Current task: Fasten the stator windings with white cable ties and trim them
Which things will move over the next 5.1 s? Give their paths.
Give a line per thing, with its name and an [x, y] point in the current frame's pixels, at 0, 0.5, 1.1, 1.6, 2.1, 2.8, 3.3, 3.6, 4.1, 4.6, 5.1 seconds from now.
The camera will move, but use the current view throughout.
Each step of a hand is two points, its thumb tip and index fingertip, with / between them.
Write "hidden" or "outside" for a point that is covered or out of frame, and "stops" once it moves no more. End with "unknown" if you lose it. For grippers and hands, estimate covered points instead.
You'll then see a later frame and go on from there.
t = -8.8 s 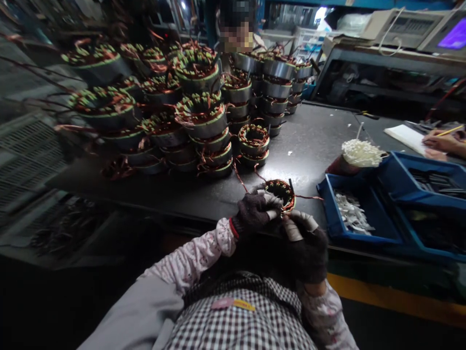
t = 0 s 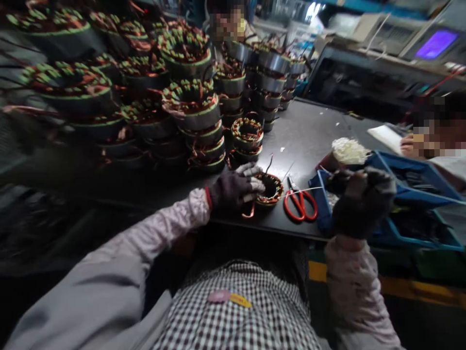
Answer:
copper-wound stator: [267, 191] [266, 193] [264, 194] [264, 195] [265, 193] [264, 191] [264, 187] [264, 192] [257, 195] stops
red-handled scissors: [298, 200] [298, 200] [298, 200] [298, 200] [298, 200] [298, 200] [298, 200] [298, 200] [292, 199] [295, 223] [292, 224]
white cable tie: hidden hidden [275, 222] [269, 204] [271, 206] hidden hidden hidden [268, 184] hidden hidden
left hand: [256, 198]/[264, 196] [262, 201]/[270, 195] [261, 214]/[266, 188] [263, 212]/[265, 194] [267, 207]/[271, 205] [267, 208]/[272, 206] [264, 202]/[269, 201] [263, 204]/[269, 202] [261, 208]/[260, 208] [250, 204]/[252, 197] [247, 205]/[248, 198]

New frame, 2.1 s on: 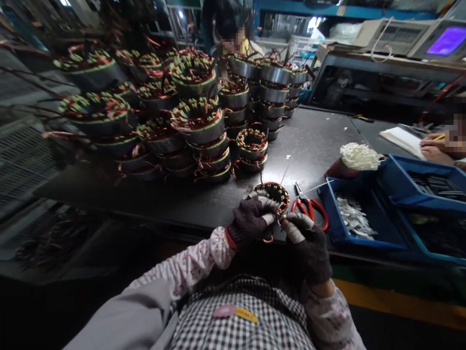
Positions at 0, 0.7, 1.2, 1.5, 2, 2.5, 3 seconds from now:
copper-wound stator: [272, 200] [271, 198] [270, 193] [271, 199] [264, 202] stops
red-handled scissors: [307, 207] [307, 207] [307, 207] [307, 207] [301, 205] [306, 232] [302, 233]
white cable tie: [279, 213] hidden hidden hidden [275, 190] hidden hidden
left hand: [275, 214]/[278, 212] [275, 216]/[280, 213] [272, 209]/[276, 208] [271, 211]/[277, 209] [268, 216]/[267, 215] [257, 211]/[258, 204] [253, 212]/[254, 205]
right hand: [280, 219]/[281, 218] [276, 214]/[274, 213] [281, 216]/[275, 214] [277, 193]/[273, 191] [306, 212]/[304, 207] [306, 234]/[303, 235] [289, 230]/[292, 236]

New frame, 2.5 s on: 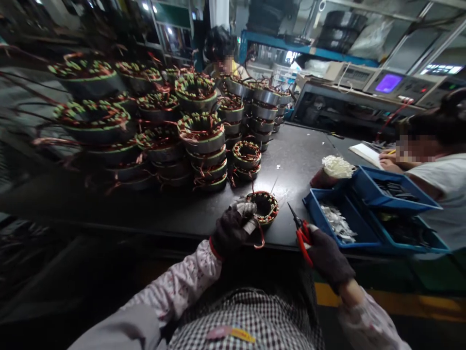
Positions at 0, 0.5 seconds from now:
right hand: [300, 234]/[298, 236] [287, 231]/[289, 237]

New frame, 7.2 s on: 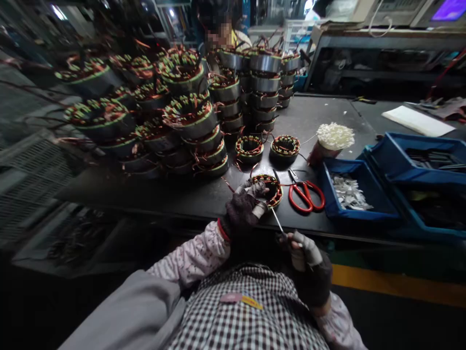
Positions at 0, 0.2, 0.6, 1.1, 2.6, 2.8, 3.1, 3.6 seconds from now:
white cable tie: [277, 220] [272, 207] [272, 202] hidden hidden hidden [279, 186] hidden
left hand: [265, 201]/[268, 190] [267, 199]/[269, 193] [269, 203]/[270, 203] [272, 203]/[272, 202] [272, 203]/[273, 200] [274, 202]/[275, 199] [273, 204]/[274, 199] [277, 211]/[279, 205]
right hand: [287, 243]/[279, 237] [275, 223]/[269, 216] [271, 207]/[273, 205] [272, 207]/[272, 206] [272, 204]/[272, 201] [272, 202]/[270, 198] [278, 200]/[277, 201] [278, 171]/[280, 177]

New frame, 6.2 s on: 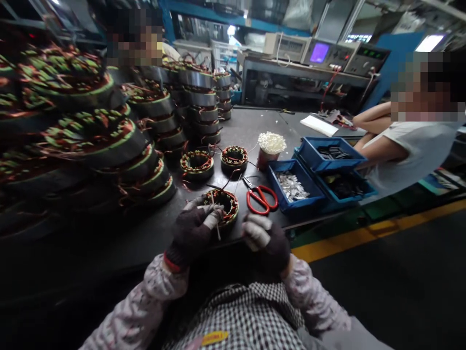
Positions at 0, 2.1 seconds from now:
white cable tie: [218, 228] [220, 218]

